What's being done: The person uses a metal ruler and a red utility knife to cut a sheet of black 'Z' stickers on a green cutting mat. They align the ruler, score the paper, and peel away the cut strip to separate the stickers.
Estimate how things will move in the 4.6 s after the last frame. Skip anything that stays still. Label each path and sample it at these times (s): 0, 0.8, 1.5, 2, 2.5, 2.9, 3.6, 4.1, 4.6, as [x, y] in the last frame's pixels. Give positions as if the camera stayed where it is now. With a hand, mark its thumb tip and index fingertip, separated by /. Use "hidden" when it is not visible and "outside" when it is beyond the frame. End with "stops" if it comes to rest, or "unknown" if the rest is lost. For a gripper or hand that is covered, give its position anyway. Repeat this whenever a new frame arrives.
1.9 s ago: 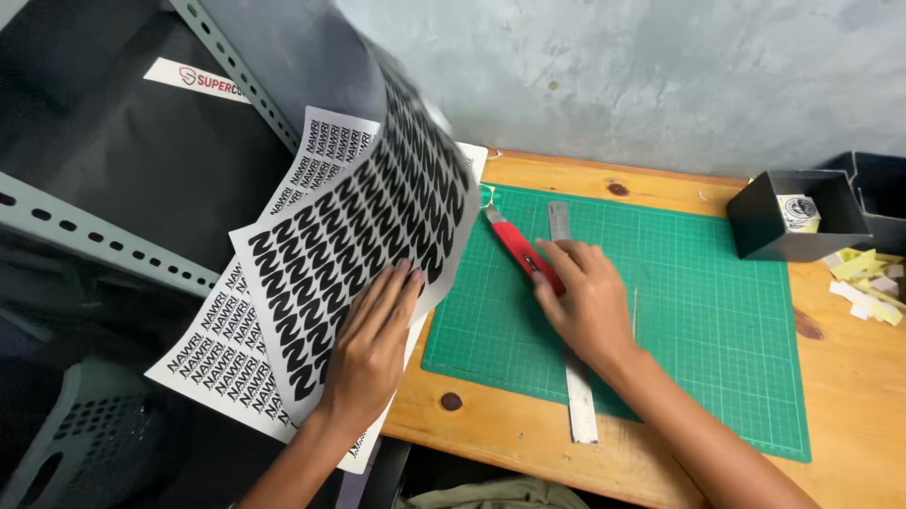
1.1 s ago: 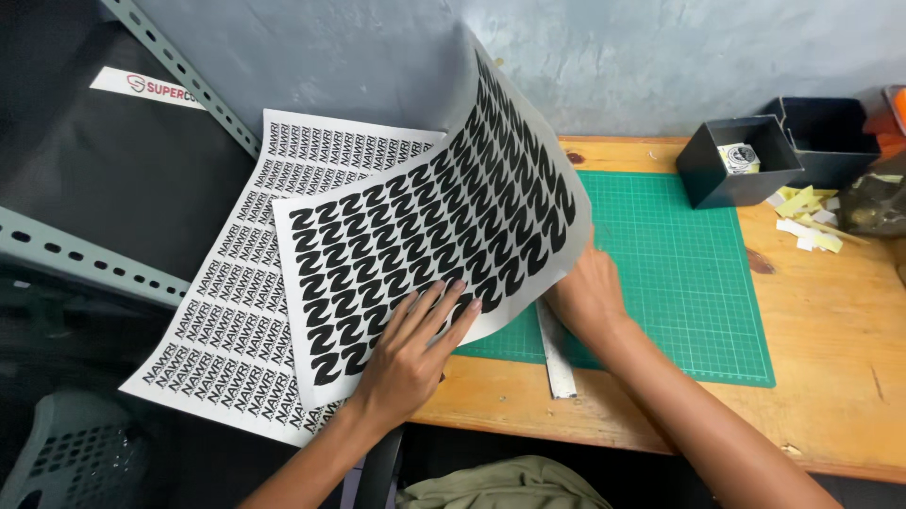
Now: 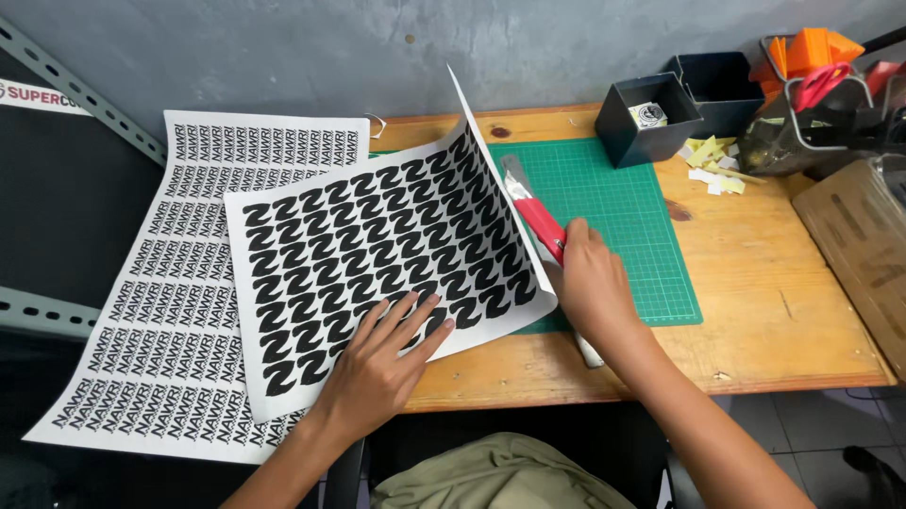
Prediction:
white sheet of black Z stickers: [396, 252] [386, 261] [401, 258] [406, 260] [407, 264] [402, 264] [415, 265] [438, 259] [448, 256]
red utility knife: [539, 223] [525, 217] [547, 191] [565, 171] [553, 206] [537, 227] [593, 189] [651, 150] [550, 189]
metal ruler: [553, 269] [539, 236] [578, 338] [576, 336] [574, 347] [564, 344] [588, 349] [599, 232] [557, 254]
left hand: [423, 352]/[450, 322] [420, 356]/[445, 331] [418, 359]/[443, 335] [419, 361]/[443, 338] [424, 369]/[450, 346] [422, 367]/[449, 345] [422, 368]/[448, 346] [439, 364]/[471, 345] [507, 334]/[506, 273]
right hand: [552, 256]/[572, 254] [558, 258]/[560, 247] [546, 249]/[545, 238] [569, 231]/[575, 236] [560, 263]/[574, 251] [528, 267]/[551, 249] [553, 243]/[562, 233] [590, 226]/[624, 195] [569, 229]/[583, 211]

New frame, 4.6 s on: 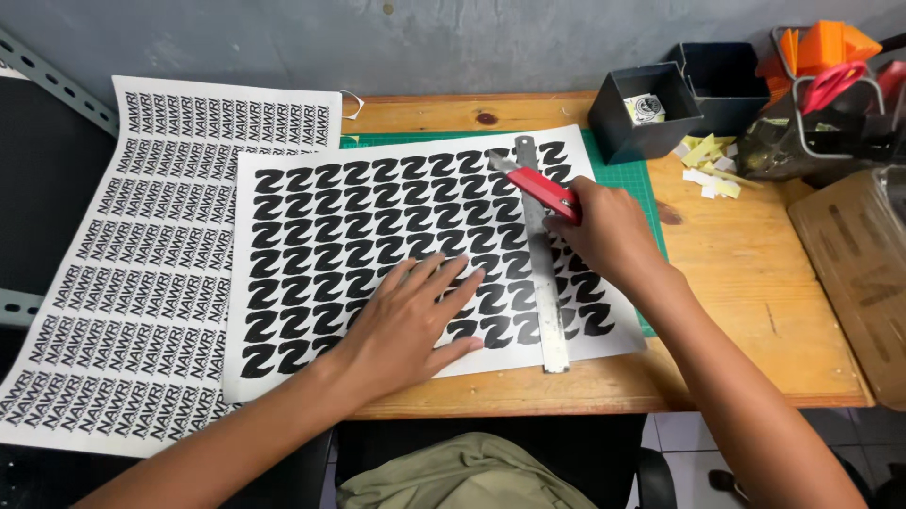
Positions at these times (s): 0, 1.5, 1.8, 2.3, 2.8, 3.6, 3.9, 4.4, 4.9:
white sheet of black Z stickers: [422, 257] [417, 243] [416, 242] [421, 243] [422, 247] [427, 246] [430, 248] [425, 234] [425, 232]
red utility knife: [538, 185] [604, 160] [599, 163] [599, 159] [605, 160] [598, 159] [598, 160] [596, 164] [586, 170]
metal ruler: [541, 254] [545, 228] [544, 227] [546, 229] [546, 235] [555, 235] [555, 235] [555, 235] [541, 234]
left hand: [480, 345]/[483, 278] [551, 216]/[545, 159] [550, 216]/[545, 158] [551, 216]/[545, 160] [549, 235]/[539, 162] [512, 307]/[519, 202] [508, 309]/[515, 205] [488, 298]/[503, 203] [541, 311]/[537, 194]
right hand: [555, 230]/[571, 211] [580, 181]/[597, 190] [576, 183]/[594, 191] [577, 182]/[592, 189] [582, 186]/[587, 181] [577, 198]/[589, 182] [579, 202]/[590, 185] [582, 208]/[599, 197] [572, 210]/[589, 203]

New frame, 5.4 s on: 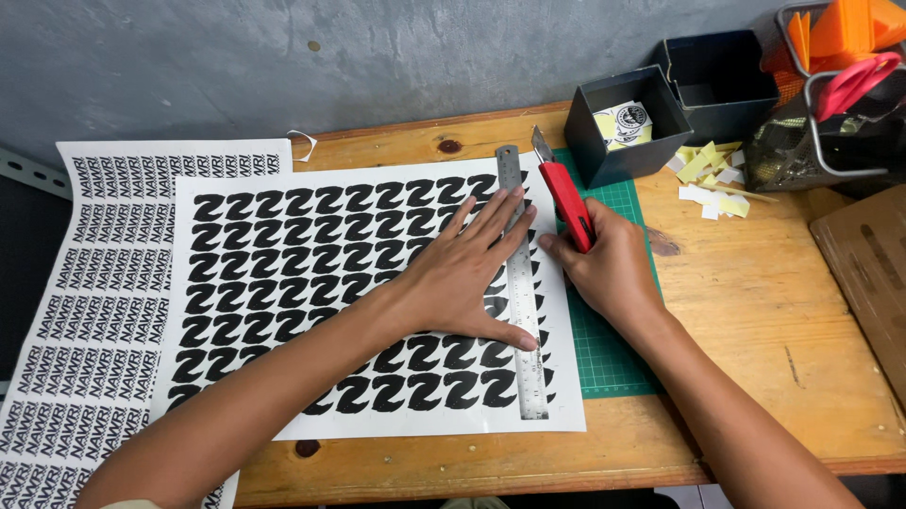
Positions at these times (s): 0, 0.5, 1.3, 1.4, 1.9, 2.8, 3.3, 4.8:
white sheet of black Z stickers: [365, 294] [356, 294] [360, 290] [359, 289] [363, 284] [358, 272] stops
red utility knife: [565, 197] [546, 202] [549, 193] stops
metal ruler: [521, 280] [510, 276] [514, 264] [514, 262] [513, 256] [517, 243] stops
left hand: [540, 355]/[535, 210] [526, 345]/[500, 213] [534, 319]/[503, 200] [534, 316]/[504, 199] [530, 317]/[507, 199] [532, 312]/[513, 194] [512, 286]/[506, 186] [517, 285]/[502, 187]
right hand: [550, 243]/[568, 229] [540, 242]/[558, 235] [538, 239]/[558, 225] [541, 238]/[558, 225] [537, 235]/[567, 231] [537, 237]/[572, 233] [539, 235]/[568, 231] [526, 244]/[559, 226]

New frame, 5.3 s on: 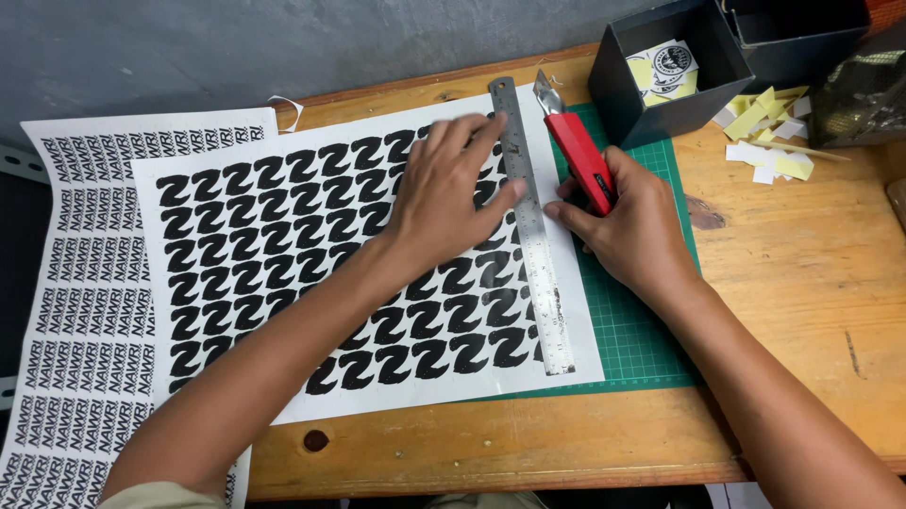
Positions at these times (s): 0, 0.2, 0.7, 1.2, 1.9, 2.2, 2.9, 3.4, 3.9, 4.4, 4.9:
left hand: [521, 186]/[503, 122] [508, 115]/[497, 75] [522, 122]/[500, 78] [528, 123]/[501, 82] [515, 137]/[495, 69] [511, 208]/[498, 127] [518, 235]/[503, 133] [518, 239]/[503, 134] [518, 239]/[505, 131] [514, 277]/[507, 148] [535, 316]/[520, 171]

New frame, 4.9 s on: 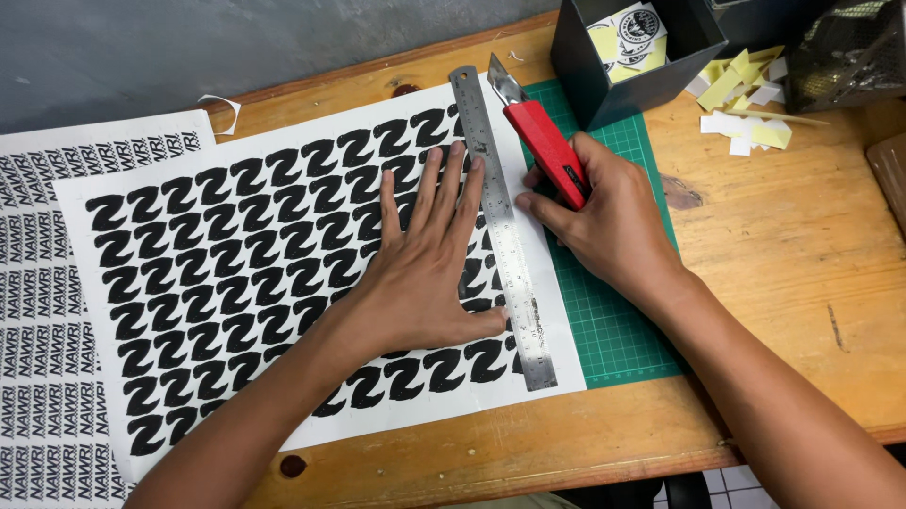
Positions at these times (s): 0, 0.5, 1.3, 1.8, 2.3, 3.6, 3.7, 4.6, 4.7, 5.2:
red utility knife: [544, 140] [543, 141] [550, 141] [526, 161] [526, 160] [565, 133] [570, 130] [573, 120] [569, 118] [562, 122]
metal ruler: [503, 228] [503, 227] [505, 231] [504, 233] [503, 237] [519, 258] [521, 257] stops
left hand: [510, 313]/[480, 161] [511, 313]/[478, 162] [520, 311]/[482, 165] [517, 311]/[483, 181] [516, 314]/[486, 172] [532, 285]/[498, 190] [524, 266]/[502, 180] [527, 264]/[501, 165] [528, 264]/[501, 161] [541, 257]/[502, 152]
right hand: [520, 200]/[540, 184] [520, 199]/[541, 185] [522, 196]/[541, 184] [509, 218]/[526, 193] [510, 218]/[522, 192] [543, 189]/[553, 164] [545, 186]/[555, 162] [544, 163]/[572, 171] stops

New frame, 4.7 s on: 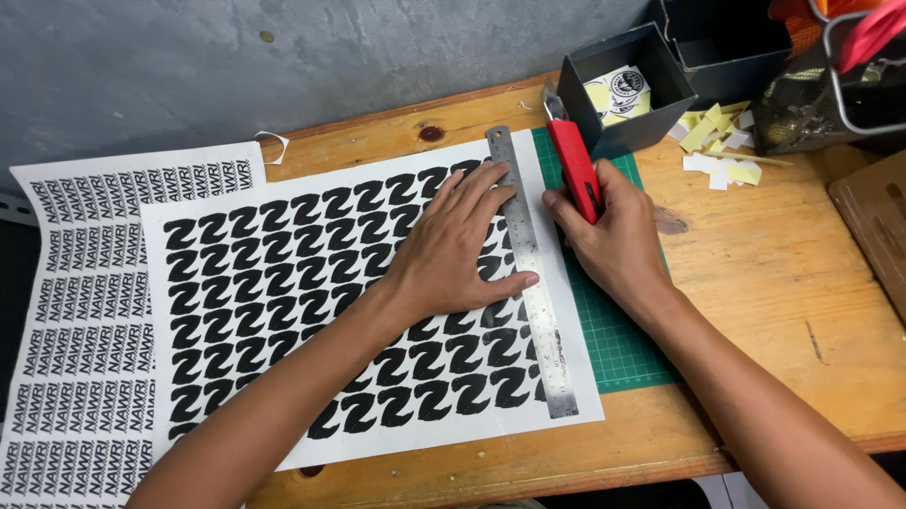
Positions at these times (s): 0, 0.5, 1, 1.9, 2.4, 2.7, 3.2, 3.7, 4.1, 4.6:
red utility knife: [573, 158] [567, 162] [543, 176] [557, 166] stops
left hand: [539, 278]/[516, 192] [550, 273]/[516, 184] [546, 269]/[521, 182] [491, 149]/[488, 130] [497, 146]/[490, 129] [494, 146]/[490, 130] [492, 146]/[490, 130] [492, 145]/[491, 131] [484, 144]/[491, 129] [489, 149]/[507, 125]
right hand: [549, 196]/[575, 201] [552, 201]/[577, 198] [544, 235]/[584, 215] [554, 220]/[568, 202] [553, 210]/[579, 209] [553, 212]/[578, 209] [553, 213]/[578, 209] [554, 214]/[577, 210] [552, 212]/[578, 210] [555, 220]/[570, 202]

